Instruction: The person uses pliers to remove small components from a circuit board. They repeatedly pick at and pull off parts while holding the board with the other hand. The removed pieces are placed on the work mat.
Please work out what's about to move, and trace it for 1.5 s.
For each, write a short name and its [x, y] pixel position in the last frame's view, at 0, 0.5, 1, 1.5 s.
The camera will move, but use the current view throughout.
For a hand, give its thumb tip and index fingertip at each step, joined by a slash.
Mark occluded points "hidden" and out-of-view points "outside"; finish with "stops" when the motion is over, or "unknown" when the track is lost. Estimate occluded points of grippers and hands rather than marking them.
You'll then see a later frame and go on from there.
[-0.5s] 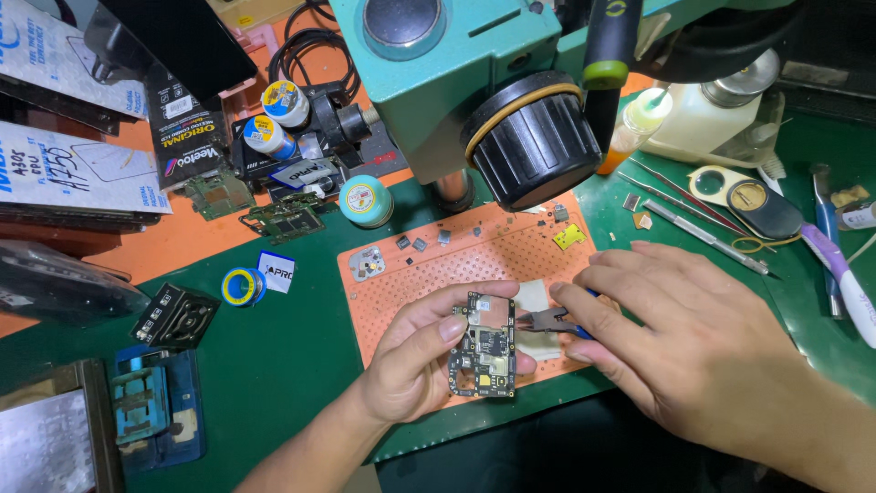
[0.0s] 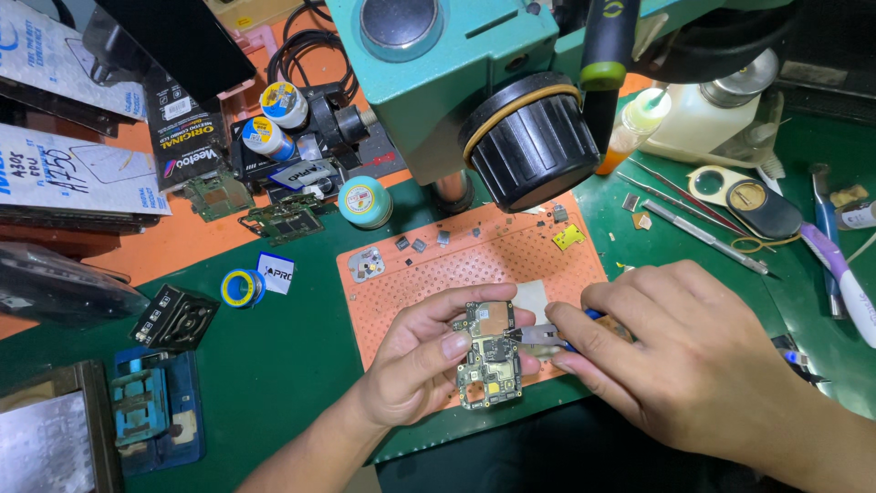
phone circuit board with copper patch: [487, 355] [482, 351] [475, 351] [469, 358]
blue-handled pliers: [561, 334] [557, 342] [554, 356] [550, 357]
left hand: [465, 341]/[509, 292] [476, 316]/[522, 320] [521, 388]/[465, 313] [518, 399]/[456, 324]
right hand: [559, 355]/[561, 317] [555, 360]/[562, 330] [555, 374]/[546, 339] [549, 379]/[539, 337]

